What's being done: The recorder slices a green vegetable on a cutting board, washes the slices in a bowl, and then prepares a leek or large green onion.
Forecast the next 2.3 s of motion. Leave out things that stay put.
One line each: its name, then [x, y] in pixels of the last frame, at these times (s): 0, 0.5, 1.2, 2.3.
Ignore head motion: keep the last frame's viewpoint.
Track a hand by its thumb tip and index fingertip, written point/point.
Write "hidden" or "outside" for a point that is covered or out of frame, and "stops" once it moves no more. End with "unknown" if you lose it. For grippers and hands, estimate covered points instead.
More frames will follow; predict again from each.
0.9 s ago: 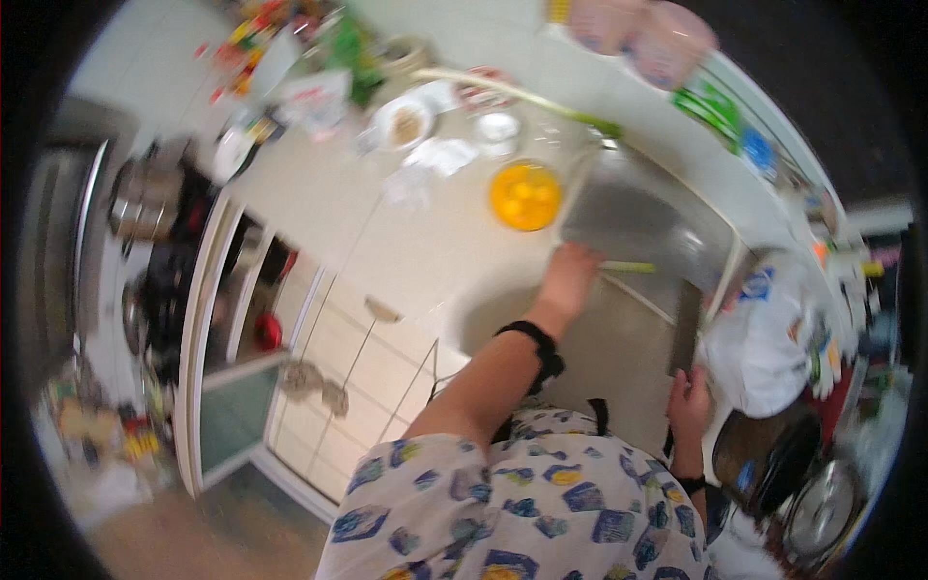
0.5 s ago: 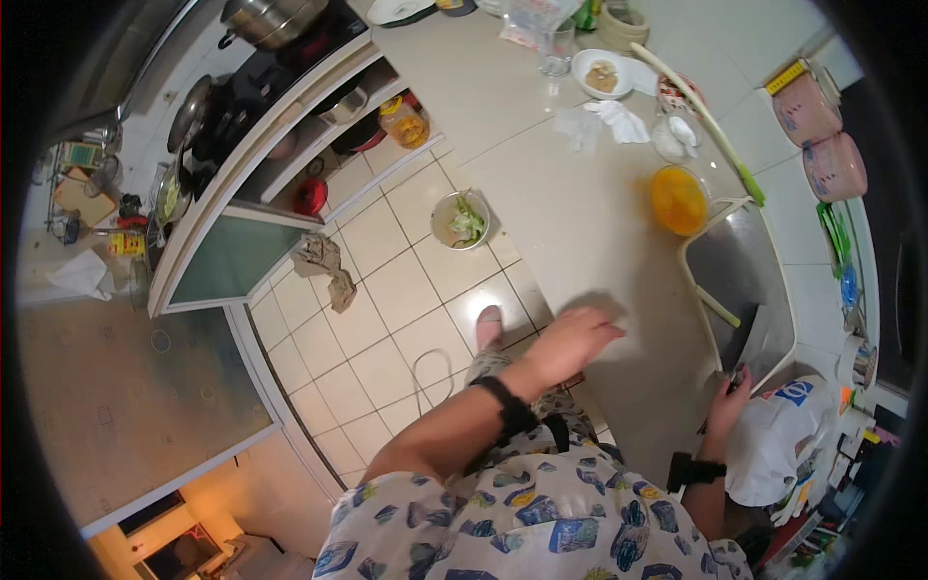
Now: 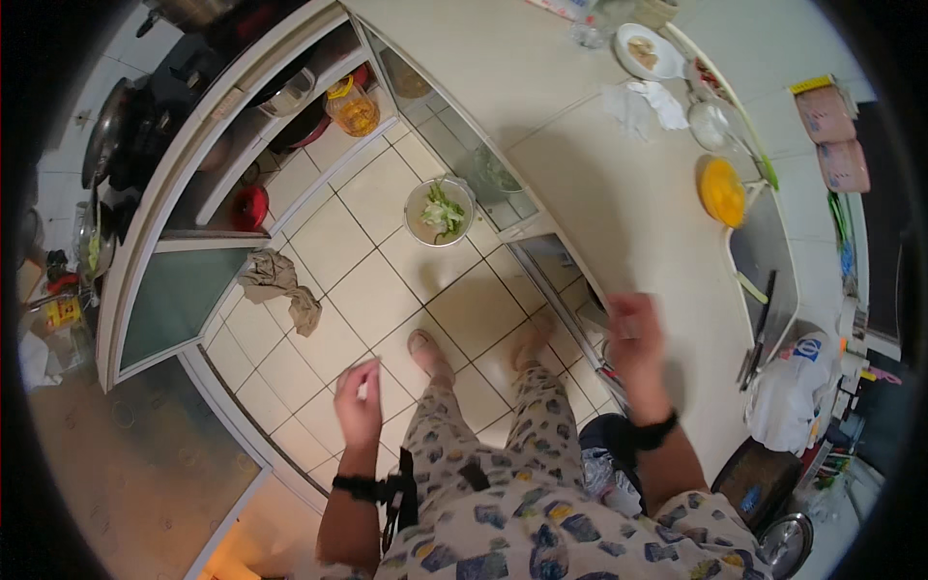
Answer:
left hand: [374, 372]/[375, 363] [356, 383]/[356, 377] [373, 355]/[375, 354] [373, 376]/[375, 369]
right hand: [619, 308]/[618, 297] [529, 291]/[534, 290] [482, 234]/[484, 230] [470, 226]/[475, 221]

